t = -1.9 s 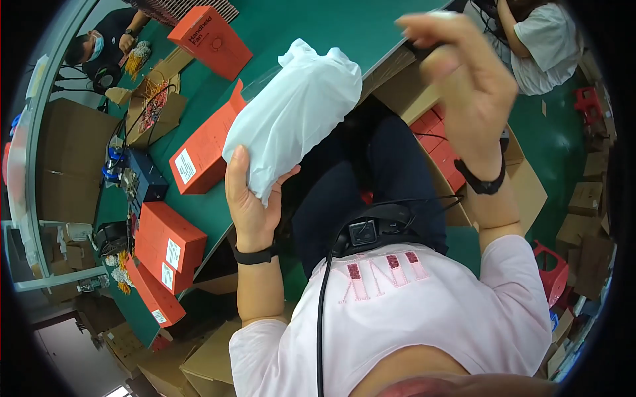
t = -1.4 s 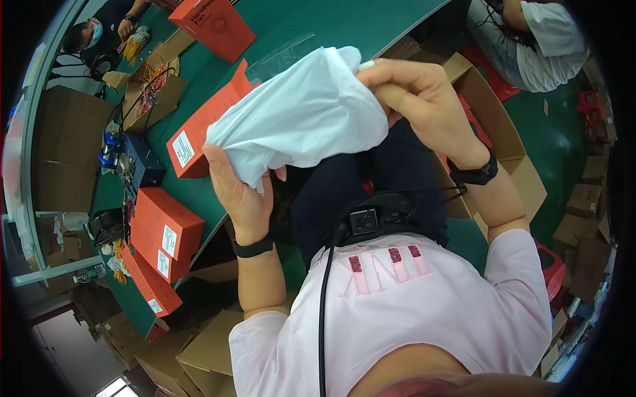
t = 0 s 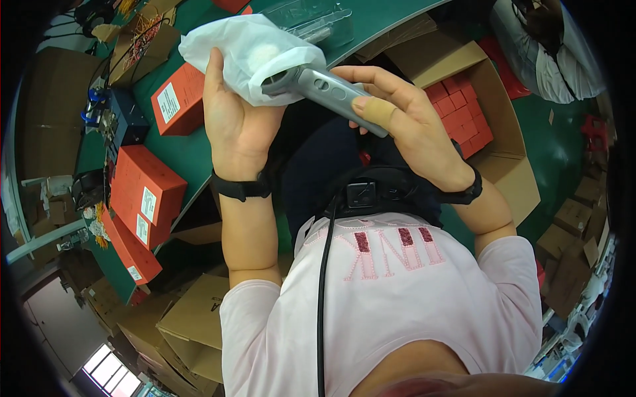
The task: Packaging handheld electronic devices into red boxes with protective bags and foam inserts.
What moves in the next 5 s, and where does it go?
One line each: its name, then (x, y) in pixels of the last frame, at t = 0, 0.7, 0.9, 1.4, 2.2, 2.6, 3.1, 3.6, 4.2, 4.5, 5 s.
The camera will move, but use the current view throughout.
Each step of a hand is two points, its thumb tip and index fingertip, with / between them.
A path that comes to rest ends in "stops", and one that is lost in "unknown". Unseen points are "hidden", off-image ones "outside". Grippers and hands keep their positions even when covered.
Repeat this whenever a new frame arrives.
red cardboard fan box: (181, 99) (181, 99) (181, 99) (181, 99) (181, 99) (181, 99) (181, 99) (181, 99) (181, 99) (181, 99) (188, 80)
white protective bag: (248, 58) (267, 42) (324, 39) (274, 32) (310, 44) (323, 51) (345, 60) (351, 76) (322, 100) (338, 141) (307, 7)
gray handheld fan: (323, 89) (375, 102) hidden hidden hidden hidden hidden hidden hidden hidden hidden
left hand: (212, 50)/(247, 22) (281, 41)/(283, 27) (400, 88)/(365, 53) (267, 20)/(276, 11) (281, 22)/(301, 2) (274, 27)/(276, 11) (305, 45)/(297, 25) (278, 61)/(294, 43) (295, 140)/(275, 68) (336, 162)/(333, 106) (276, 49)/(232, 27)
right hand: (357, 106)/(332, 80) (391, 78)/(350, 68) (407, 51)/(363, 46) (410, 74)/outside (399, 86)/(390, 95) (417, 82)/(403, 79) (396, 98)/(379, 83) (422, 53)/(399, 47) (415, 80)/(402, 90) (391, 125)/(367, 100) (355, 5)/outside

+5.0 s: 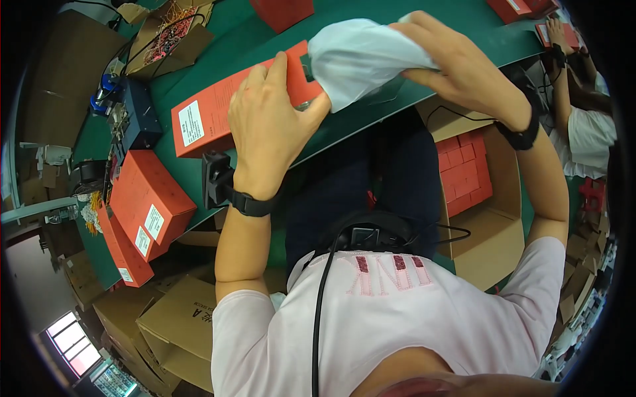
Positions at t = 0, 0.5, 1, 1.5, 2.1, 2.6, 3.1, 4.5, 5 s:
red cardboard fan box: (221, 111) (218, 110) (254, 93) (262, 92) (284, 77) (287, 85) (289, 88) (290, 77) (287, 86)
white protective bag: (363, 58) (322, 78) (331, 70) (283, 14) (213, 27) (217, 26) (252, 37) (291, 33) hidden
clear plastic tray: (373, 91) (331, 85) (346, 79) (308, 29) (221, 14) (204, 17) (246, 50) (267, 48) hidden
left hand: (319, 94)/(277, 55) (289, 88)/(278, 58) (276, 124)/(261, 53) (285, 94)/(253, 26) (269, 74)/(242, 21) (266, 79)/(176, 5) (270, 81)/outside (255, 31)/outside (309, 128)/(265, 33)
right hand: (412, 70)/(392, 31) (344, 111)/(323, 54) (359, 53)/(371, 66) outside outside (292, 71)/outside (288, 89)/(285, 36) (341, 74)/(327, 67) (285, 67)/(280, 7)

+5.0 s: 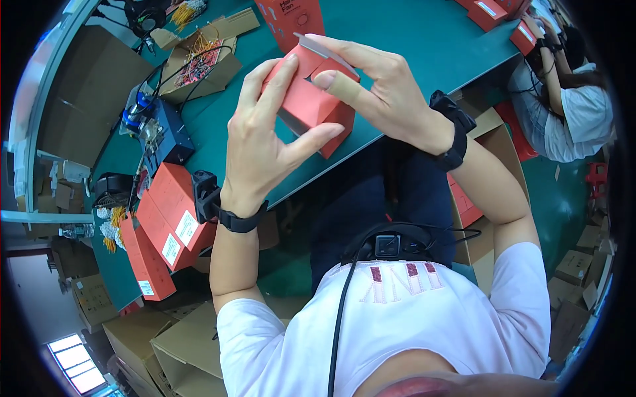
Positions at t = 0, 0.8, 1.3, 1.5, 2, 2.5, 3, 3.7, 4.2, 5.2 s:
red cardboard fan box: (316, 99) (305, 101) (281, 112) (338, 116) outside (341, 19) stops
red cardboard fan box: (184, 203) (184, 203) (184, 203) (184, 203) (184, 203) (186, 202) (229, 168) (354, 100) (390, 103) (418, 99)
left hand: (335, 131)/(299, 58) (339, 126)/(264, 63) (187, 85)/(224, 72) (254, 60)/(310, 74) (221, 218)/(196, 208) (210, 250)/(200, 242) (260, 231)/(216, 192) (368, 134)/(310, 83) (386, 135)/(338, 46) (387, 125)/(360, 36)
right hand: (318, 81)/(310, 39) (307, 64)/(288, 45) (379, 157)/(333, 144) (361, 142)/(320, 97) outside (197, 197)/(220, 174) (283, 178)/(275, 135) (424, 126)/(443, 75) (402, 91)/(396, 69) (413, 73)/(421, 62)

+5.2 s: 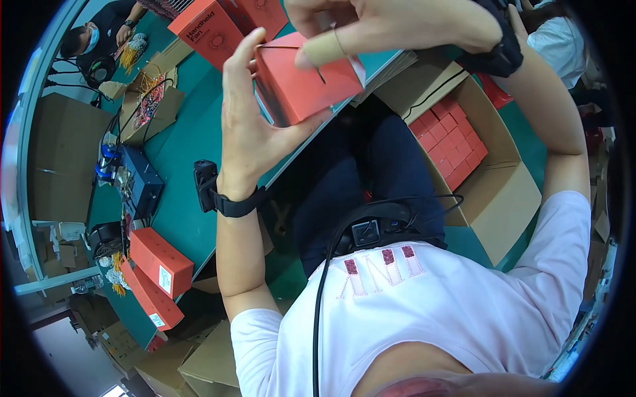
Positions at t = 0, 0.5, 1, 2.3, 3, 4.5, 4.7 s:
red cardboard fan box: (308, 79) (293, 81) (302, 89) (247, 126) (232, 126) (207, 149) (207, 149)
white protective bag: hidden hidden (293, 90) (279, 110) (285, 83) (298, 141) (294, 127)
clear plastic tray: hidden hidden (304, 99) (285, 111) (299, 89) (291, 81) (291, 81)
left hand: (322, 111)/(261, 32) (282, 111)/(285, 53) (280, 131)/(248, 89) (266, 125)/(252, 98) (271, 114)/(243, 90) (249, 157)/(240, 130) (210, 164)/(228, 133)
right hand: (313, 51)/(327, 35) (322, 43)/(320, 36) (347, 64)/(359, 40) (267, 99)/(270, 97) (309, 47)/(312, 42) (369, 132)/(382, 109) (395, 100)/(388, 70)

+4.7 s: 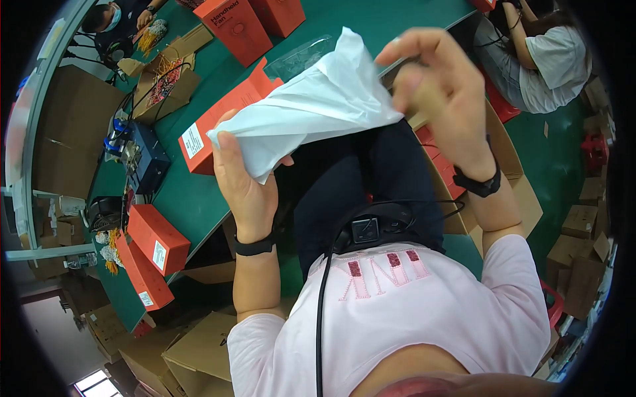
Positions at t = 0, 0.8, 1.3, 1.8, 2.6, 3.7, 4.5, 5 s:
white protective bag: (303, 107) (295, 121) (258, 95) (262, 113) (249, 107) (284, 112) (312, 42) (291, 66)
gray handheld fan: hidden (373, 97) (347, 92) (339, 121) (331, 127) hidden hidden hidden
left hand: (221, 132)/(240, 109) (236, 124)/(246, 90) (161, 145)/(197, 98) (210, 106)/(237, 82) (180, 108)/(209, 71) (262, 98)/(280, 84) (327, 85)/(285, 53) (259, 106)/(253, 91)
right hand: (396, 79)/(391, 56) (355, 130)/(336, 103) (346, 123)/(340, 78) (338, 123)/(324, 114) (347, 132)/(324, 106) (343, 129)/(324, 99) (362, 42)/(343, 23) (327, 50)/(300, 41)

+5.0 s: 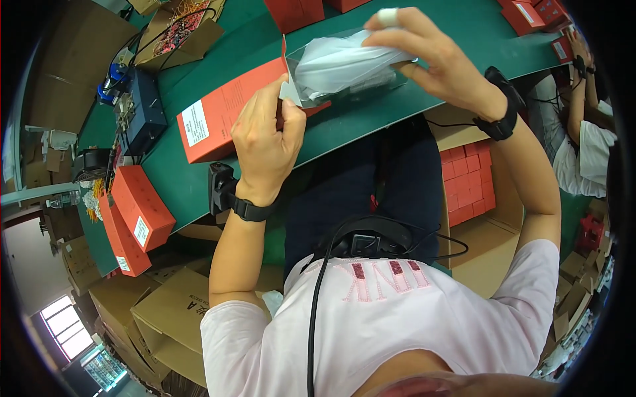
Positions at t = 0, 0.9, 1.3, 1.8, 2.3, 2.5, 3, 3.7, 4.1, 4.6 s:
red cardboard fan box: (227, 114) (258, 100) (262, 92) (259, 100) (303, 95) (308, 106) (317, 138) (319, 137) (322, 140) (339, 143)
white protective bag: (343, 62) (333, 67) (341, 54) (332, 59) (168, 18) (203, 23) (213, 20) (215, 13) outside (324, 65)
clear plastic tray: (358, 79) (351, 74) (350, 67) (342, 77) (158, 87) (232, 45) (276, 57) (299, 58) (338, 57) (395, 129)
left hand: (286, 100)/(283, 76) (303, 107)/(274, 36) (282, 119)/(262, 54) (280, 121)/(259, 58) (315, 94)/(274, 30) (303, 91)/(272, 25) (277, 83)/(261, 16) (233, 65)/(242, 6) (275, 69)/outside (290, 86)/(299, 50)
right hand: (394, 58)/(367, 35) (352, 78)/(338, 42) (365, 77)/(360, 32) (366, 32)/(351, 38) outside outside (332, 70)/(342, 39) (364, 114)/(370, 46) (352, 97)/(384, 71) (385, 121)/(388, 90)

